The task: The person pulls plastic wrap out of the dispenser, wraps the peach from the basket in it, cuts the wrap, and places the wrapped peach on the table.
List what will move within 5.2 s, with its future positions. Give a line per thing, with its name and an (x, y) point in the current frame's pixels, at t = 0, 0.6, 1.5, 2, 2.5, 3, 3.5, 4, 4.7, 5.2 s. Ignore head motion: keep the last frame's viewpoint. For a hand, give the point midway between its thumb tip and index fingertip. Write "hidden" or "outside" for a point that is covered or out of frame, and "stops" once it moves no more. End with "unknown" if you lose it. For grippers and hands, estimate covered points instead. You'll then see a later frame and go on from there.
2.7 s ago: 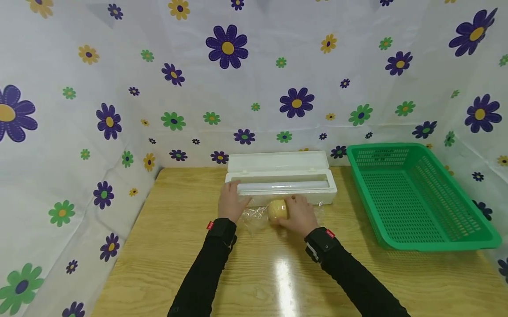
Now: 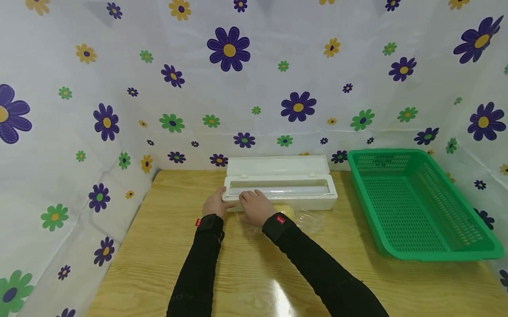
left hand: (224, 193) (224, 193) (225, 193) (225, 193) (225, 193) (225, 193) (225, 193) (225, 192) (230, 186) (270, 200)
right hand: (234, 204) (238, 204) (260, 203) (272, 200) (292, 199) (310, 199) (314, 197) (316, 196) (286, 197) (275, 201)

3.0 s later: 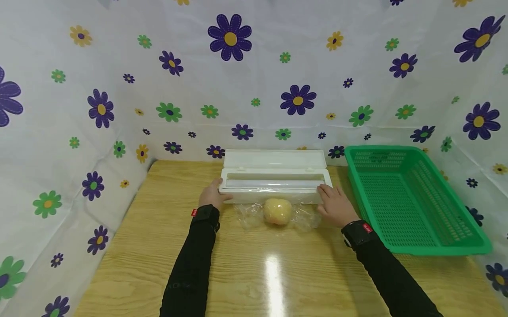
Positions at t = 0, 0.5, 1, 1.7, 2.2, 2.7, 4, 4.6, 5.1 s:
yellow and pink peach: (278, 211) (278, 211) (278, 211) (278, 211) (278, 211) (279, 214) (275, 203) (259, 203) (257, 207)
clear plastic wrap sheet: (278, 213) (278, 213) (278, 213) (278, 213) (286, 211) (288, 216) (288, 234) (294, 249) hidden
left hand: (222, 185) (222, 185) (222, 184) (226, 178) (267, 193) (265, 210) (257, 202) (245, 199) (239, 199)
right hand: (306, 193) (310, 191) (312, 190) (283, 190) (271, 194) (270, 209) (265, 199) (293, 189) (290, 198)

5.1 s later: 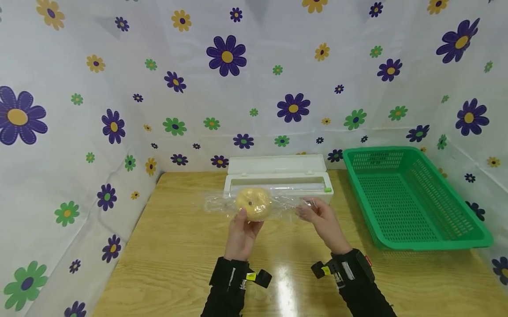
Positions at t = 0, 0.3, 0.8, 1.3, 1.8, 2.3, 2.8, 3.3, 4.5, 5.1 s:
yellow and pink peach: (254, 204) (252, 207) (249, 209) (248, 210) (248, 212) (257, 215) (269, 216) (274, 218) (280, 221) (279, 209)
clear plastic wrap sheet: (259, 203) (256, 207) (253, 209) (253, 210) (249, 212) (255, 214) (262, 213) (265, 215) (283, 215) (288, 202)
left hand: (241, 202) (240, 206) (238, 208) (238, 210) (236, 210) (244, 214) (258, 217) (266, 220) (260, 205) (262, 200)
right hand: (290, 200) (293, 205) (291, 209) (297, 205) (289, 214) (294, 216) (282, 221) (272, 223) (270, 212) (269, 206)

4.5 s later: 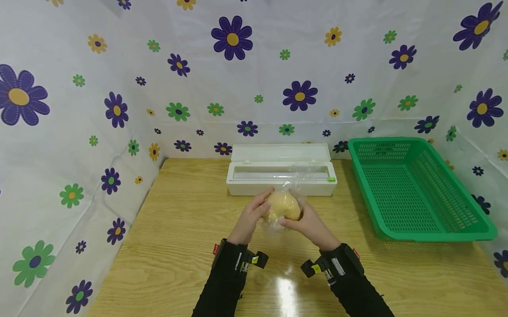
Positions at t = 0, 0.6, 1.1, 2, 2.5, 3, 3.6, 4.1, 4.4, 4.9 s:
yellow and pink peach: (283, 209) (282, 197) (286, 197) (282, 206) (280, 207) (276, 202) (277, 198) (263, 199) (259, 203) (257, 205)
clear plastic wrap sheet: (286, 203) (291, 190) (296, 190) (287, 198) (282, 194) (276, 194) (285, 190) (275, 193) (274, 198) (272, 204)
left hand: (263, 192) (265, 187) (270, 189) (270, 198) (265, 203) (260, 197) (259, 191) (254, 196) (250, 198) (245, 199)
right hand: (273, 200) (272, 194) (271, 195) (273, 200) (270, 203) (278, 206) (276, 203) (299, 191) (299, 194) (294, 194)

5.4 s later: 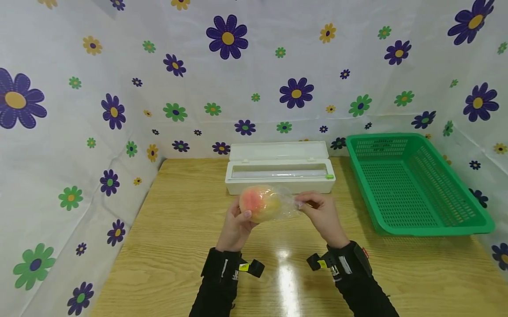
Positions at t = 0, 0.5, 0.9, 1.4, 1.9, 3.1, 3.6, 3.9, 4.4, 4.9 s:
yellow and pink peach: (260, 203) (273, 206) (277, 204) (280, 203) (274, 208) (279, 217) (283, 219) (280, 207) (280, 214) (282, 215)
clear plastic wrap sheet: (268, 203) (276, 206) (279, 204) (280, 203) (274, 208) (279, 217) (283, 219) (280, 207) (280, 214) (282, 215)
left hand: (246, 199) (258, 201) (263, 199) (266, 202) (266, 200) (271, 212) (272, 209) (267, 199) (268, 208) (269, 205)
right hand: (285, 199) (282, 200) (282, 196) (274, 198) (273, 200) (267, 212) (275, 205) (282, 191) (268, 203) (278, 196)

